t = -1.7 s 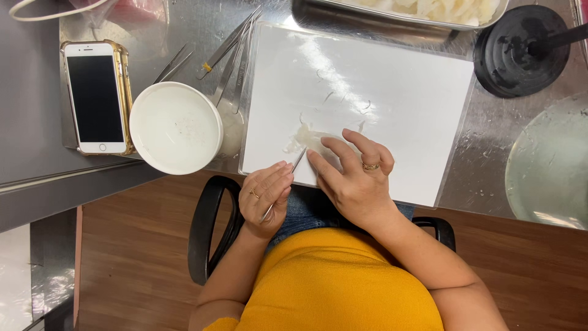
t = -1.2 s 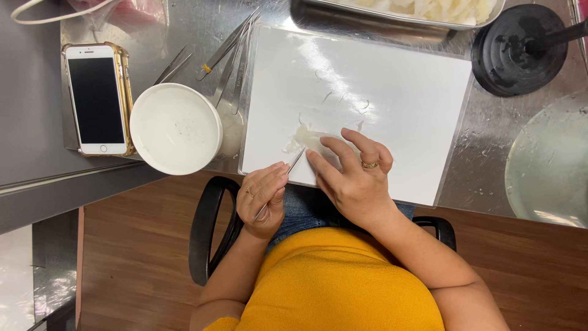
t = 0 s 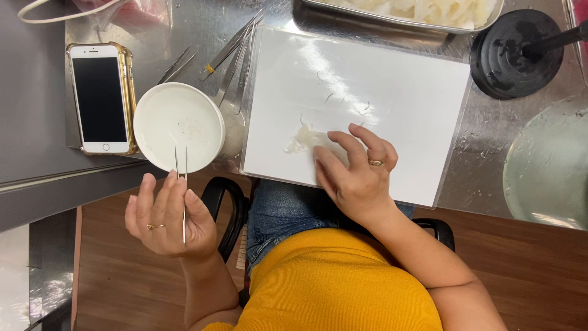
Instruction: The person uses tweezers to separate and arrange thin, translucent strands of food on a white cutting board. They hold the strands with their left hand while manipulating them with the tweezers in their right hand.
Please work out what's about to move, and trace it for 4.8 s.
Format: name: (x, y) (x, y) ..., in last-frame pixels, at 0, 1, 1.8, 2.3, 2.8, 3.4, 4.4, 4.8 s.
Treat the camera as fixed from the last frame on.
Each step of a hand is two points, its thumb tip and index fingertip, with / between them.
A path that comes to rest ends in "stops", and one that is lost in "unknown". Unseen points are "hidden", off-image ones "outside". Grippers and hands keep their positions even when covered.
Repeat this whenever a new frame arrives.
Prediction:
metal tweezers: (183, 195) (280, 179) (280, 179) (278, 180) (270, 184) (264, 184) (278, 180) (278, 179)
left hand: (192, 191)/(188, 181) (287, 182)/(290, 171) (287, 182)/(291, 171) (282, 183)/(286, 174) (273, 185)/(280, 177) (263, 187)/(273, 180) (286, 184)/(288, 173) (285, 183)/(289, 173)
right hand: (318, 157)/(319, 153) (314, 158)/(307, 149) (315, 158)/(308, 148) (316, 159)/(310, 151) (302, 156)/(306, 143) (310, 148)/(318, 154) (308, 160)/(305, 150) (308, 158)/(306, 148)

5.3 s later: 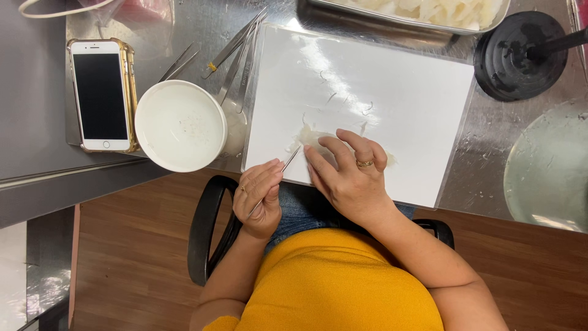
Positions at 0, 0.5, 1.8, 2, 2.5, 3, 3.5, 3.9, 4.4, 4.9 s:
metal tweezers: (275, 181) (247, 186) (282, 176) (290, 179) (288, 181) (286, 177) (290, 183) (287, 180) (302, 183) (304, 186)
left hand: (277, 186)/(283, 175) (243, 195)/(254, 184) (289, 181)/(291, 169) (296, 186)/(298, 174) (295, 186)/(298, 175) (293, 184)/(294, 172) (293, 190)/(298, 178) (291, 187)/(294, 176) (304, 191)/(307, 178) (309, 192)/(313, 181)
right hand: (311, 161)/(309, 151) (324, 157)/(328, 152) (319, 164)/(319, 148) (319, 162)/(318, 150) (317, 163)/(316, 140) (359, 161)/(370, 142) (364, 160)/(377, 150) (367, 159)/(379, 154) (372, 162)/(385, 152) (375, 161)/(387, 152)

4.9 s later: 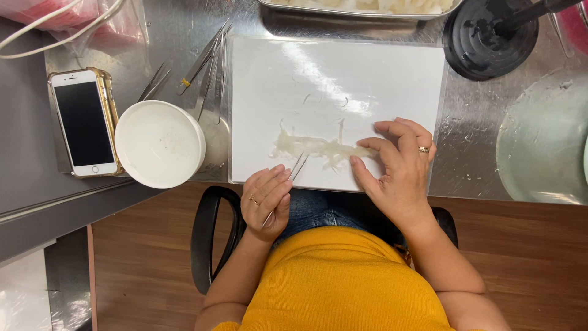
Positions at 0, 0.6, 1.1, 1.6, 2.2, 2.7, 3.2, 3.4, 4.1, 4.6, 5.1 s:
metal tweezers: (284, 188) (288, 189) (287, 187) (280, 187) (273, 189) (271, 188) (174, 216) (235, 203) (276, 186) (272, 186) (225, 200)
left hand: (290, 194)/(292, 183) (292, 194)/(296, 184) (291, 192)/(296, 183) (282, 195)/(287, 185) (274, 195)/(280, 186) (272, 196)/(279, 187) (180, 214)/(176, 202) (240, 206)/(243, 197) (279, 190)/(284, 181) (274, 191)/(280, 182) (224, 210)/(231, 196)
right hand: (353, 156)/(362, 145) (351, 157)/(363, 147) (350, 156)/(363, 148) (338, 159)/(351, 139) (304, 152)/(310, 152) (306, 150)/(314, 153) (308, 148)/(316, 154) (309, 147)/(316, 153) (307, 148)/(314, 153) (307, 148)/(314, 153) (312, 148)/(320, 155)

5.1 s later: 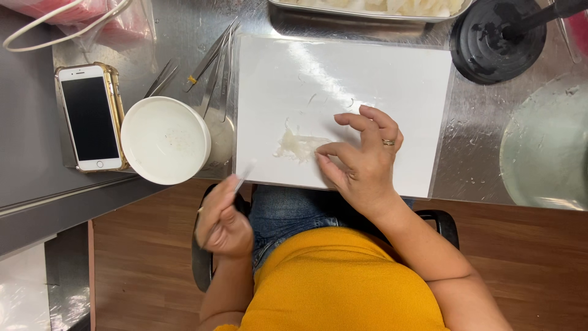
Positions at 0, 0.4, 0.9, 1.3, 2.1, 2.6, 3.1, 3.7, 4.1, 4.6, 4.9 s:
metal tweezers: (231, 198) (181, 210) (292, 189) (299, 185) (299, 186) (262, 193) (178, 219) hidden hidden hidden hidden
left hand: (229, 208)/(236, 194) (186, 207)/(183, 196) (295, 193)/(299, 183) (299, 195)/(305, 183) (299, 192)/(306, 182) (262, 201)/(270, 190) (187, 222)/(181, 207) (354, 210)/(352, 212) (357, 203)/(362, 204) (358, 184)/(360, 184) (356, 202)/(357, 204)
right hand: (318, 149)/(326, 155) (342, 141)/(348, 147) (336, 146)/(341, 149) (328, 153)/(332, 154) (329, 154)/(334, 154) (342, 153)/(346, 153) (365, 144)/(378, 147) (389, 140)/(386, 137) (392, 142)/(389, 141) (391, 146)/(388, 145) (386, 146)/(384, 149)

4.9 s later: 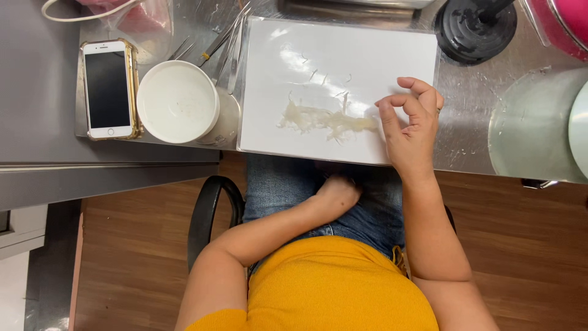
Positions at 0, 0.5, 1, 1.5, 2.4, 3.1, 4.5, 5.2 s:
metal tweezers: hidden (278, 178) (287, 149) (320, 152) (326, 149) stops
left hand: (354, 191)/(354, 193) (287, 184)/(309, 184) (291, 148)/(293, 142) (327, 153)/(330, 146) (333, 149)/(338, 142) stops
right hand: (381, 102)/(380, 106) (373, 109)/(379, 110) (357, 119)/(364, 107) (357, 116)/(365, 113) (354, 119)/(364, 114) stops

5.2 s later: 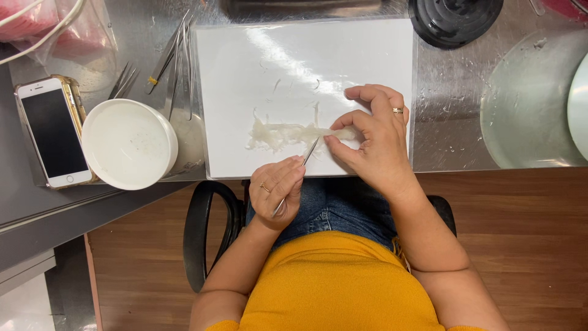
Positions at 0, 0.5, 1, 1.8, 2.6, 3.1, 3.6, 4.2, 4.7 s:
metal tweezers: (295, 177) (147, 218) (240, 200) (299, 175) stops
left hand: (301, 176)/(305, 169) (151, 214)/(141, 203) (247, 200)/(249, 193) (307, 173)/(309, 166) stops
right hand: (326, 138)/(336, 131) (334, 130)/(337, 129) stops

